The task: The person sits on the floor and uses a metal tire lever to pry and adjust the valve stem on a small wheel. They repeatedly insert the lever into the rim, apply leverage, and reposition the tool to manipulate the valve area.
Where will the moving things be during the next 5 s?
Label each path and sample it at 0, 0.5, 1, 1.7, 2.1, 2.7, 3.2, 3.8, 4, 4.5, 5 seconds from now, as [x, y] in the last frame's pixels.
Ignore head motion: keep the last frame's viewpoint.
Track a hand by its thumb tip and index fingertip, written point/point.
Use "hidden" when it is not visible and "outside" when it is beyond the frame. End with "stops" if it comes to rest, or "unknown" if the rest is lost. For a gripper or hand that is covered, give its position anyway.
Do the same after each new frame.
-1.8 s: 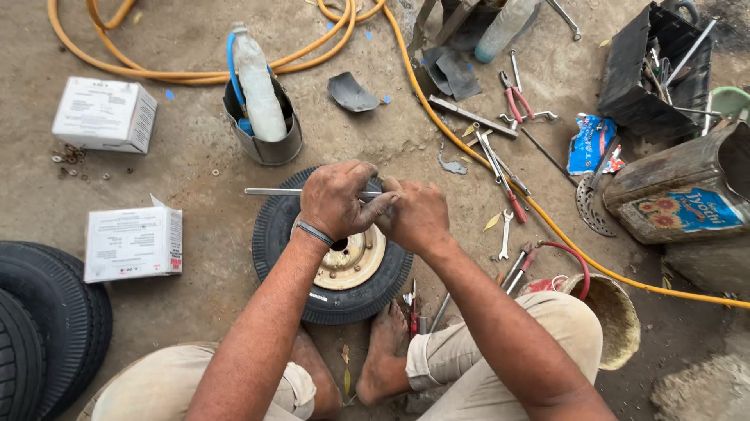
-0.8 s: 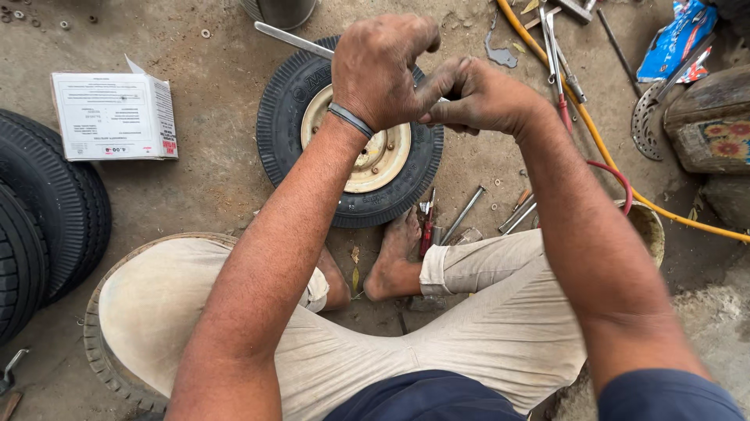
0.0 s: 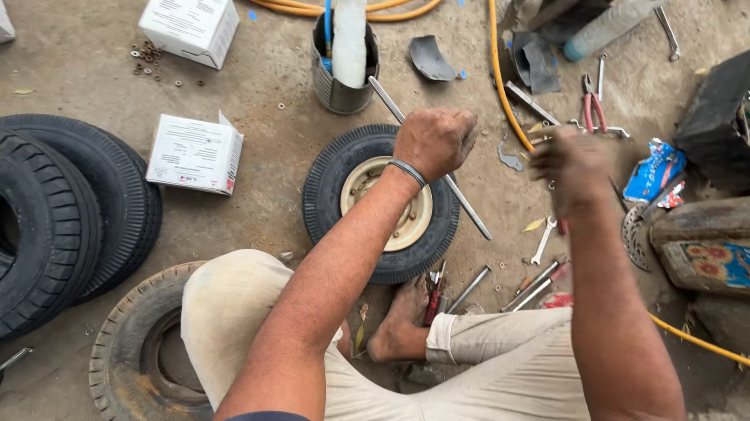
metal T-handle socket wrench: [430, 158] [438, 156] [431, 132] [490, 148] [470, 194] [462, 169] [480, 196] [485, 164] [481, 169] [494, 189] [460, 167]
left hand: [474, 129]/[463, 128] [473, 123]/[497, 85] [472, 127]/[475, 78] [434, 160]/[429, 137] [489, 172]/[456, 131] [507, 182]/[515, 167] [500, 169]/[508, 151] [491, 136]/[499, 93] [500, 175]/[531, 171] [516, 162]/[528, 112] [510, 191]/[504, 183]
right hand: [554, 135]/[536, 140] [525, 152]/[517, 128] [429, 174]/[433, 155] [491, 208]/[486, 202] [499, 196]/[477, 188] [526, 186]/[540, 159] [444, 277]/[466, 240] [428, 262]/[449, 242] [510, 222]/[528, 200] [430, 265]/[454, 251] [488, 226]/[502, 223]

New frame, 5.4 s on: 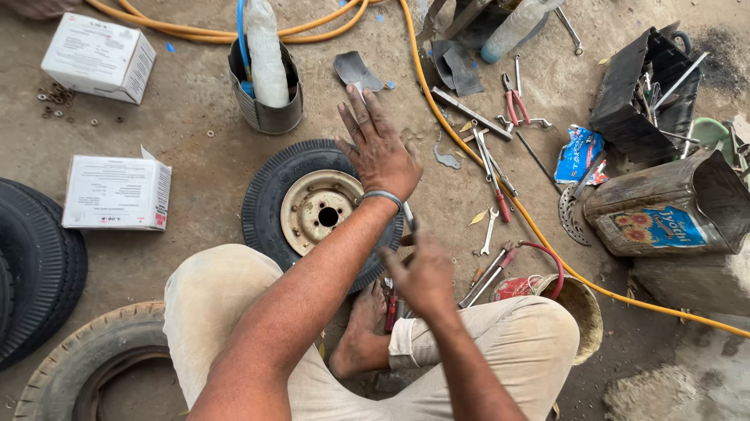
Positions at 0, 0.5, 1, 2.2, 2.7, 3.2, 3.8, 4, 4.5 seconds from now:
metal T-handle socket wrench: [384, 164] [397, 175] [414, 188] [394, 178] [397, 177] [407, 197] [373, 173] [379, 163] [397, 184]
left hand: [410, 144]/[361, 95] [421, 156]/[419, 152] [440, 158]/[452, 135] [430, 164]/[441, 146] [431, 155]/[438, 152] [450, 175]/[453, 130] [430, 170]/[434, 159] [414, 138]/[417, 88] [411, 153]/[419, 134]
right hand: [385, 251]/[419, 215] [447, 150]/[463, 129] [371, 277]/[388, 251] [394, 260]/[415, 262] [452, 153]/[464, 142] [373, 272]/[370, 287] [433, 216]/[428, 230] [427, 222]/[418, 237] [342, 279]/[346, 269]

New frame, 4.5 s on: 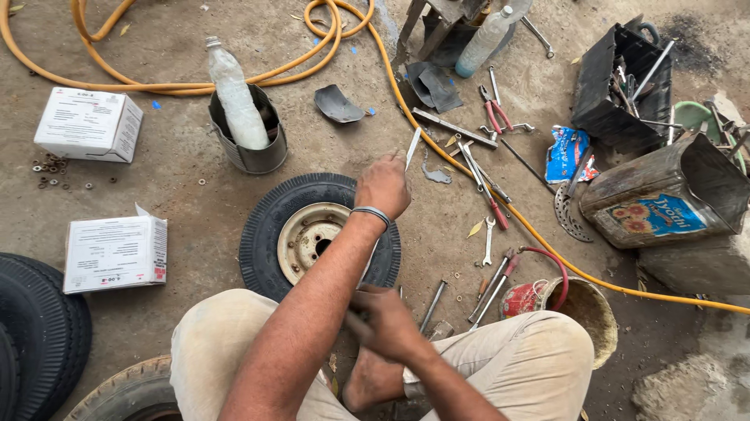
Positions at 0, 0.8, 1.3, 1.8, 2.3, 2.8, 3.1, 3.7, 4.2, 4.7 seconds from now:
metal T-handle socket wrench: [386, 210] [398, 209] [377, 224] [388, 204] [391, 204] [388, 204] [388, 226] [365, 214] [386, 194] [376, 205]
left hand: [396, 178]/[401, 158] [418, 175]/[419, 152] [421, 202]/[427, 186] [405, 165]/[384, 120] [408, 186]/[407, 179] [405, 172]/[414, 150] [404, 203]/[405, 184] [407, 200]/[406, 181] [398, 184]/[403, 172] [416, 182]/[409, 182]
right hand: [342, 313]/[345, 302] [398, 288]/[394, 287] [447, 180]/[454, 171] [369, 289]/[378, 300] [425, 142]/[427, 132] [410, 284]/[403, 298] [349, 291]/[351, 278] [439, 188]/[438, 204] [370, 258]/[377, 260] [437, 161]/[437, 170]

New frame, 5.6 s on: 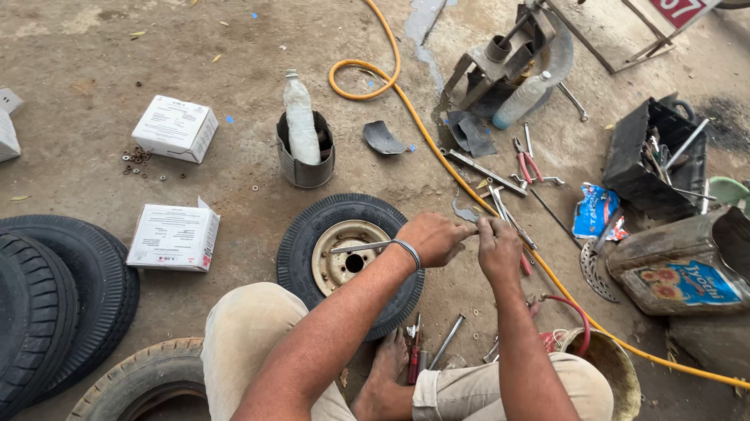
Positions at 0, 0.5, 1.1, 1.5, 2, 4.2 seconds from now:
metal T-handle socket wrench: [410, 240] [411, 217] [424, 229] [410, 220] [412, 219] [401, 219]
left hand: [456, 242]/[469, 230] [427, 194]/[417, 155] [452, 209]/[451, 178] [416, 183]/[407, 168] [436, 220]/[410, 195] unknown
right hand: [488, 217]/[488, 220] [429, 285]/[427, 305] [431, 259]/[434, 249] [397, 229]/[396, 225] [420, 237]/[413, 222] [395, 215]/[399, 215]

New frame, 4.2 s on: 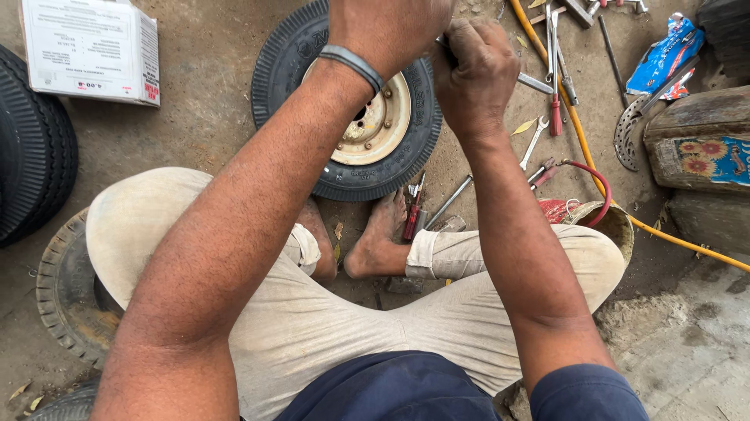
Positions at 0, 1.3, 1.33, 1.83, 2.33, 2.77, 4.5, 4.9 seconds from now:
metal T-handle socket wrench: [445, 47] outside outside [426, 8] [414, 25] [411, 14] outside [378, 19]
right hand: [436, 39]/[444, 39] [454, 62]/[493, 21] [457, 70]/[498, 29] [472, 78]/[512, 48] [481, 66]/[499, 63] [465, 82]/[483, 58] [419, 1]/outside [369, 45]/[387, 32]

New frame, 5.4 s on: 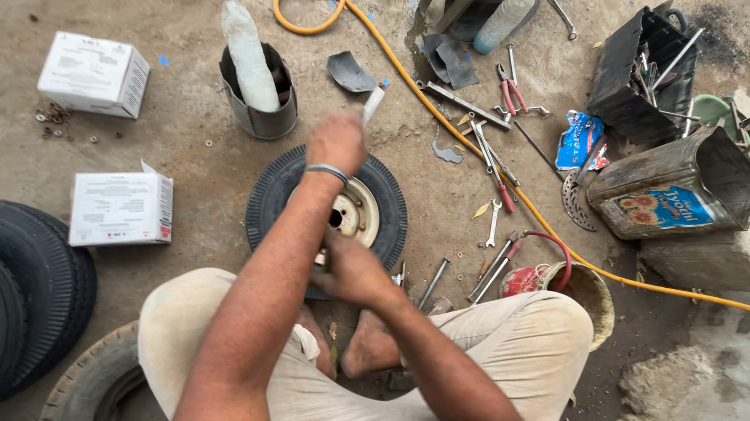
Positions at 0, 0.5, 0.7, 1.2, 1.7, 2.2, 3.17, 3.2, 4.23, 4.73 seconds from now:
metal T-handle socket wrench: [346, 170] [327, 147] [348, 167] [326, 160] [343, 173] [334, 184] [309, 160] [314, 154] [321, 157] [369, 210]
left hand: [361, 131]/[359, 113] [368, 124]/[366, 100] [361, 130]/[355, 100] [378, 135]/[380, 112] [359, 128]/[347, 83] [373, 157]/[397, 133] [344, 122]/[343, 108] [343, 120]/[343, 106] unknown
right hand: [314, 267]/[319, 230] [367, 212]/[379, 228] [321, 250]/[329, 249] [400, 195]/[411, 209] [338, 253]/[354, 237] [411, 135]/[417, 130] [335, 193]/[330, 196] [335, 193]/[330, 197] [335, 207]/[332, 213] [416, 277]/[411, 269]

